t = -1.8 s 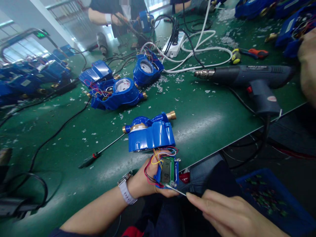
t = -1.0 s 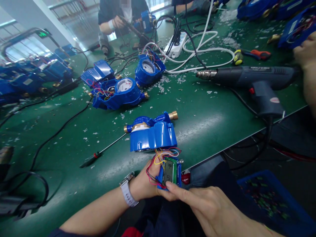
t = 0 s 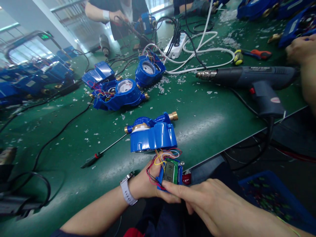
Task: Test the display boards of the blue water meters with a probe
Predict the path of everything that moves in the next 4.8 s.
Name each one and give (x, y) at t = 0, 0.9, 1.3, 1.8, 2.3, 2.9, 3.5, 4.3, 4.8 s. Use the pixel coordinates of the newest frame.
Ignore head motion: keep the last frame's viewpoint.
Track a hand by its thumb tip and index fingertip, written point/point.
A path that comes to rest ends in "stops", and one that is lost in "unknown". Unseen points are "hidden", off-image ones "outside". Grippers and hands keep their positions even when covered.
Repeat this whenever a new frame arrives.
LCD display board in blue housing: (170, 173) (170, 170) (170, 168) (170, 174) (169, 171) (165, 170) (166, 172) (166, 177) (178, 171)
dark green-handled screwdriver: hidden (179, 192) (180, 192) (185, 178) (204, 122) (207, 122) stops
left hand: (180, 203)/(177, 158) (180, 204)/(171, 155) (182, 208)/(170, 154) (181, 206)/(172, 153) (179, 201)/(169, 149) (181, 190)/(171, 152) (184, 195)/(177, 155) (170, 194)/(161, 153) (168, 171)/(166, 154)
right hand: (197, 204)/(162, 186) (177, 193)/(163, 182) (179, 196)/(164, 179) (187, 180)/(175, 170) (204, 124)/(200, 119) (168, 189)/(181, 182) (173, 181)/(181, 184) (191, 173)/(187, 179) (186, 182)/(176, 157)

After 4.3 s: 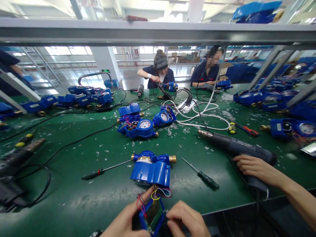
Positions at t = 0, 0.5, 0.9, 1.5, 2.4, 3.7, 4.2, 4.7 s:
LCD display board in blue housing: (153, 214) (164, 215) (168, 214) (159, 217) (159, 218) (157, 216) stops
left hand: (152, 234)/(154, 190) (156, 209)/(158, 193) (159, 209)/(160, 192) (146, 220)/(146, 210) (144, 224)/(151, 211) unknown
right hand: (174, 218)/(170, 223) (168, 235)/(166, 199) (168, 224)/(170, 203) (159, 229)/(164, 209) (159, 229)/(162, 215) outside/(160, 214) (151, 235)/(159, 212) (156, 234)/(162, 212)

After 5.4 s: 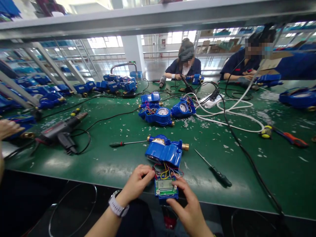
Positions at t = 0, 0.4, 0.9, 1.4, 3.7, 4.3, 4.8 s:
LCD display board in blue housing: (166, 188) (166, 187) (164, 188) (163, 181) (165, 185) stops
dark green-handled screwdriver: (213, 170) (213, 170) (213, 170) (212, 169) (176, 181) (177, 197) (178, 203)
left hand: (156, 171)/(151, 183) (153, 179)/(156, 177) unknown
right hand: (171, 196)/(172, 185) (171, 195)/(173, 184) (169, 199)/(172, 182) (215, 175)/(214, 165) (177, 187)/(177, 187) (184, 205)/(177, 199) (204, 225)/(174, 200)

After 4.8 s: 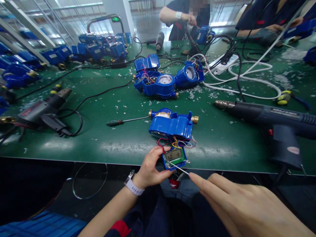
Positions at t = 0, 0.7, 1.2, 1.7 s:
LCD display board in blue housing: (174, 158) (174, 157) (174, 155) (178, 151)
dark green-handled screwdriver: (192, 176) (190, 180) (190, 177) (229, 139)
left hand: (173, 168)/(168, 149) (172, 166)/(168, 149) (172, 164)/(167, 148) (176, 161)/(172, 143)
right hand: (223, 195)/(189, 175) (209, 199)/(189, 180) (202, 193)/(188, 179) (255, 147)/(256, 136)

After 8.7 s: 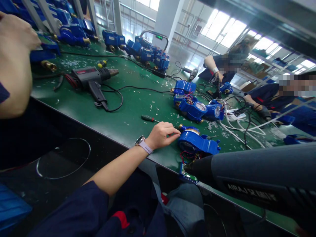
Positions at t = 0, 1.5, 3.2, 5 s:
LCD display board in blue housing: (188, 174) (188, 174) (194, 176) (194, 176)
left hand: (180, 135)/(179, 135) (183, 176)/(176, 162) (192, 186)/(195, 166) (193, 183)/(196, 167)

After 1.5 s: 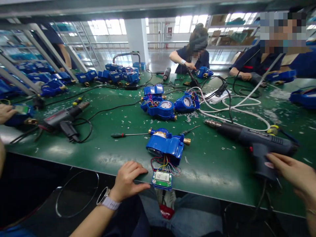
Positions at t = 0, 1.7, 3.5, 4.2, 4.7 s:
dark blue-gray heat gun: (254, 141) (244, 138) stops
left hand: (151, 185)/(146, 172) (164, 193)/(162, 171) (164, 191)/(164, 171) (163, 191)/(163, 171) (165, 196)/(163, 173)

